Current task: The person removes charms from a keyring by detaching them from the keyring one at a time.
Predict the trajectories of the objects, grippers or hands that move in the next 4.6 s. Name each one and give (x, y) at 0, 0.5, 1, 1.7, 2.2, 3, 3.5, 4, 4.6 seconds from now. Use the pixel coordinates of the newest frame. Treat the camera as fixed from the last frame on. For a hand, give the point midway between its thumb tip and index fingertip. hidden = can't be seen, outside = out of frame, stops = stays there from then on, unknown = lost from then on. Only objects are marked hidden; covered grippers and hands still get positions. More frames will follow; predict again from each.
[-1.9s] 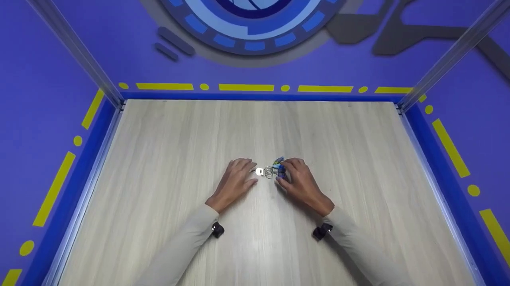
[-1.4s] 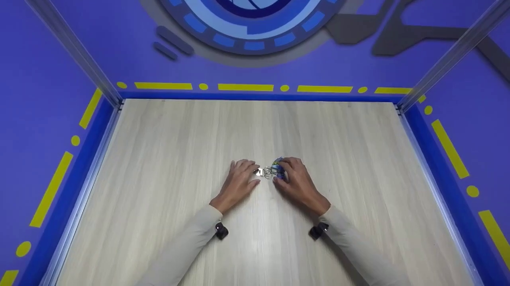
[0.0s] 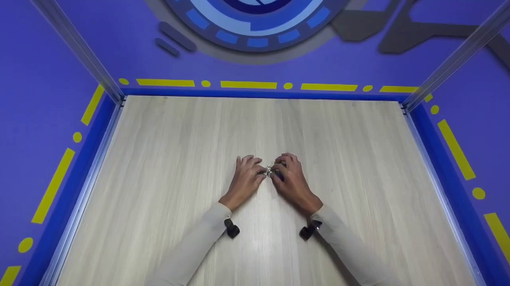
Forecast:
keyring with silver key and dark blue charms: (269, 171) (270, 171) (272, 172) (274, 173) (277, 173) stops
left hand: (268, 176) (268, 177) (270, 177) (276, 172) (280, 170) (284, 168) stops
right hand: (275, 175) (277, 174) (279, 174) (287, 170) (289, 167) stops

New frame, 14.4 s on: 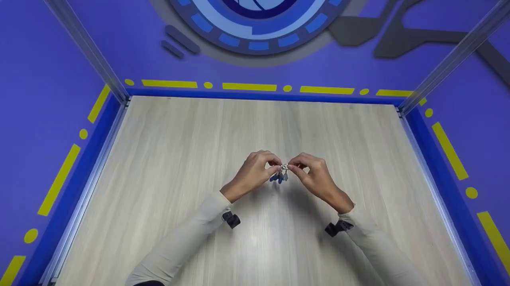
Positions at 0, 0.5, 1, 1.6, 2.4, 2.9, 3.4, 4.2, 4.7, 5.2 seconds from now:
keyring with silver key and dark blue charms: (279, 174) (278, 175) (269, 170) (266, 171) (267, 171) (269, 172) (271, 172) (277, 174) stops
light blue charm with metal ring: (286, 173) (285, 174) (292, 183) (288, 181) (286, 175) stops
left hand: (284, 170) (282, 170) (273, 166) (269, 167) (271, 166) (273, 167) (275, 168) (283, 169) stops
right hand: (291, 169) (292, 170) (299, 178) (293, 170) (292, 165) (293, 162) (291, 165) (281, 175) stops

